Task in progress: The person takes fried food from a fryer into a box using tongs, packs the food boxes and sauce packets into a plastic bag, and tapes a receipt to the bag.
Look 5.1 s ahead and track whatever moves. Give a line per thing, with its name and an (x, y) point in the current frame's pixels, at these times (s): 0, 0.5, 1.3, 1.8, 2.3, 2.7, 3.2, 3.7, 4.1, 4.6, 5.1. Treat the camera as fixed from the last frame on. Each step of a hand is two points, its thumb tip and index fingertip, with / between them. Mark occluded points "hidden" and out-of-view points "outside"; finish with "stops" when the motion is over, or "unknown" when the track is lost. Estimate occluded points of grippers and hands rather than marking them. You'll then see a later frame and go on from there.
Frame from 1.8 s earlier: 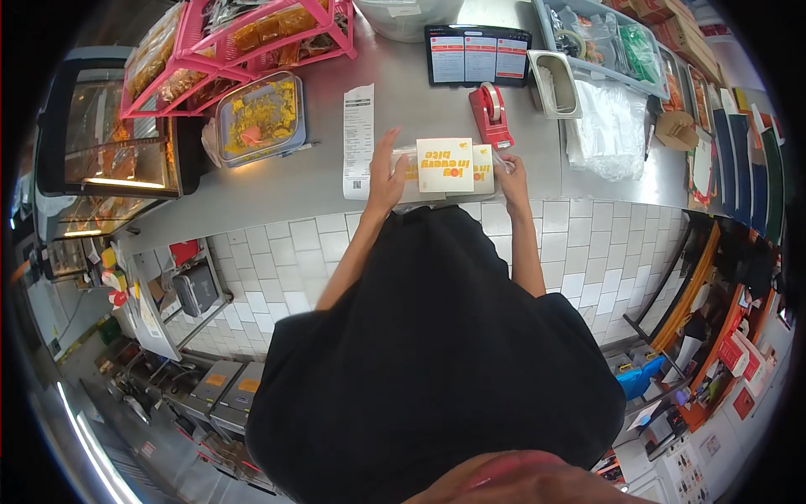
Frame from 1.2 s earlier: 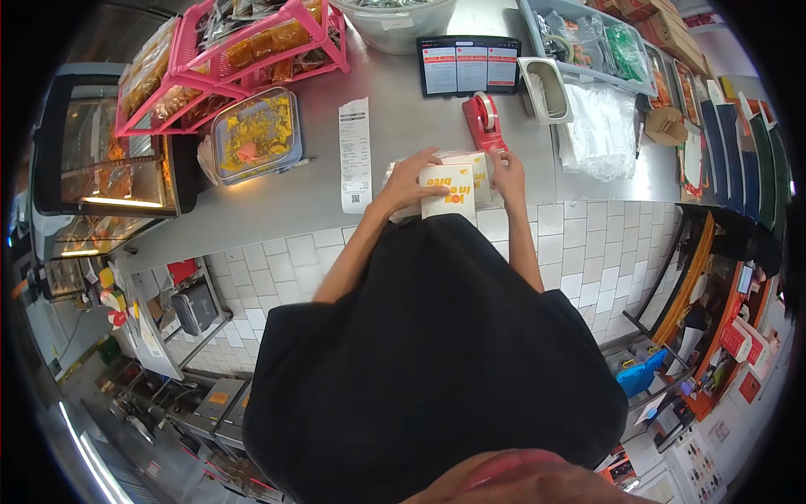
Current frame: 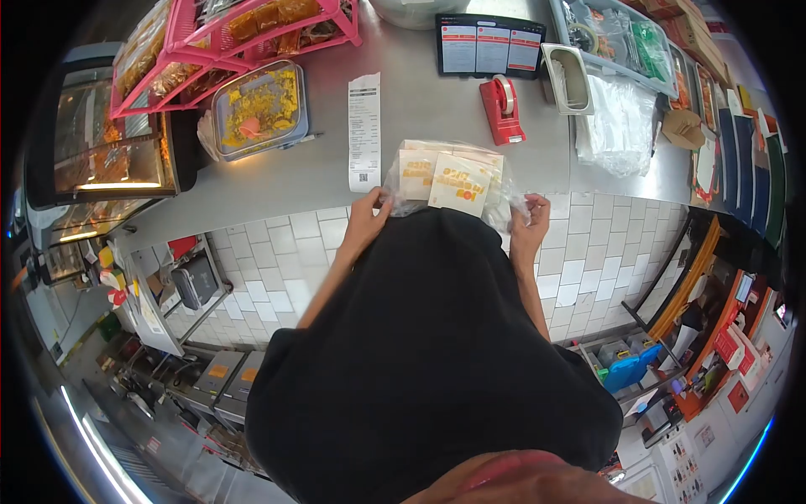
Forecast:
clear plastic bag: (451, 180) (451, 186) (444, 175) (435, 156) (443, 169) (444, 126) (409, 81) (448, 162) (444, 159) (439, 157) (437, 157)
small square white food box with yellow lettering: (460, 185) (475, 185) (444, 181) (448, 158) (452, 138) (455, 124) (412, 66) (457, 157) (453, 154) (449, 157) (447, 155)
long white food box with yellow lettering: (443, 171) (440, 182) (426, 182) (424, 178) (433, 171) (436, 146) (410, 93) (447, 167) (442, 164) (436, 163) (433, 162)
thin white cable tie: hidden hidden hidden hidden hidden hidden hidden hidden (568, 68) (470, 58) (468, 54)
left hand: (391, 201)/(389, 199) (376, 190)/(382, 203) (437, 211)/(425, 147) (447, 177)/(448, 134) (447, 163)/(444, 134) (461, 91)/(472, 68) (384, 62)/(399, 25) (450, 159)/(456, 149) (441, 169)/(437, 159) (433, 170)/(432, 159) (434, 169)/(432, 157)
right hand: (514, 207)/(524, 196) (553, 193)/(539, 197) (450, 172)/(443, 175) (407, 181)/(432, 169) (411, 163)/(415, 159) (506, 85)/(488, 87) (561, 95)/(558, 93) (565, 80)/(564, 79) (573, 74)/(573, 74) (477, 70)/(473, 63) (473, 75)/(473, 70)

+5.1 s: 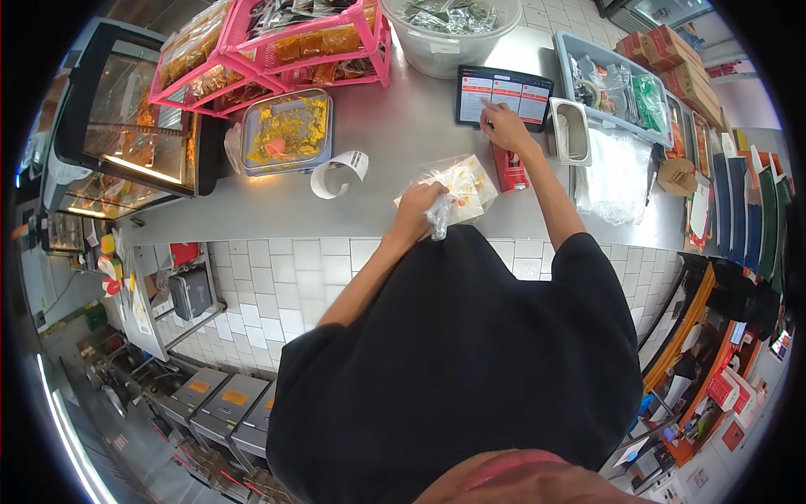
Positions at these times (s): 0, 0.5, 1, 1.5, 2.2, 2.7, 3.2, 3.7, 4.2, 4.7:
thin white cable tie: (484, 105) (473, 126) (464, 154) (453, 196) (453, 199) (449, 197) (443, 197) hidden hidden hidden
left hand: (446, 206)/(445, 194) (449, 204)/(444, 193) (440, 206)/(444, 193) (439, 203)/(444, 196) (437, 202)/(440, 195) (439, 193)/(441, 195) (437, 195)/(438, 193) (435, 196)/(439, 190) (392, 173)/(391, 155) (351, 171)/(350, 163)
right hand: (486, 124)/(487, 119) (482, 132)/(485, 129) (466, 146)/(465, 143) (460, 200)/(459, 197) (455, 199)/(455, 203) (452, 199)/(451, 202) (446, 197)/(446, 200) (458, 193)/(462, 190) (484, 172)/(489, 165) (457, 137)/(471, 123)

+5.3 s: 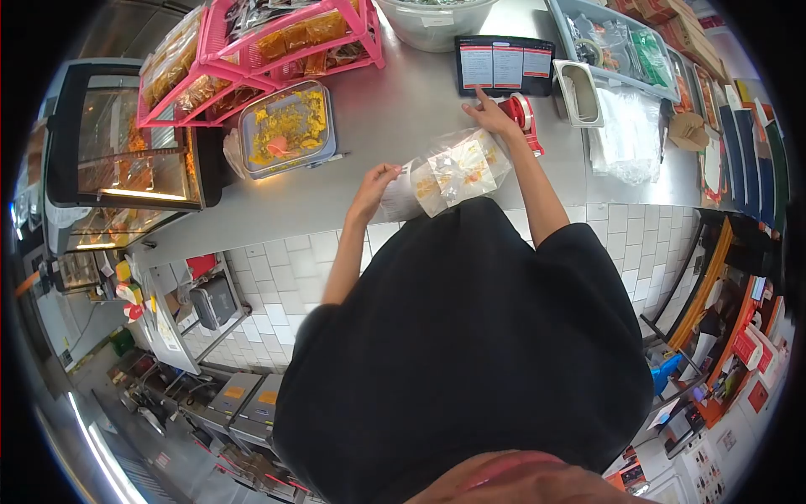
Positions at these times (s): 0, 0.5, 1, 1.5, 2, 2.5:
long white paper receipt: (398, 193) (401, 186) (409, 185) (423, 180) (421, 140) (437, 161)
piece of clear tape: hidden (530, 142) (538, 163) (451, 131) (480, 110) (496, 133)
left hand: (397, 169)/(395, 177) (385, 168)/(385, 163) (400, 135)/(396, 144) (445, 132)/(448, 137) (402, 146)/(402, 154) (407, 191)/(411, 188)
right hand: (462, 107)/(477, 86) (527, 140)/(533, 144) (536, 164)/(539, 171) (452, 145)/(470, 138) (478, 117)/(488, 113) (501, 137)/(504, 138)

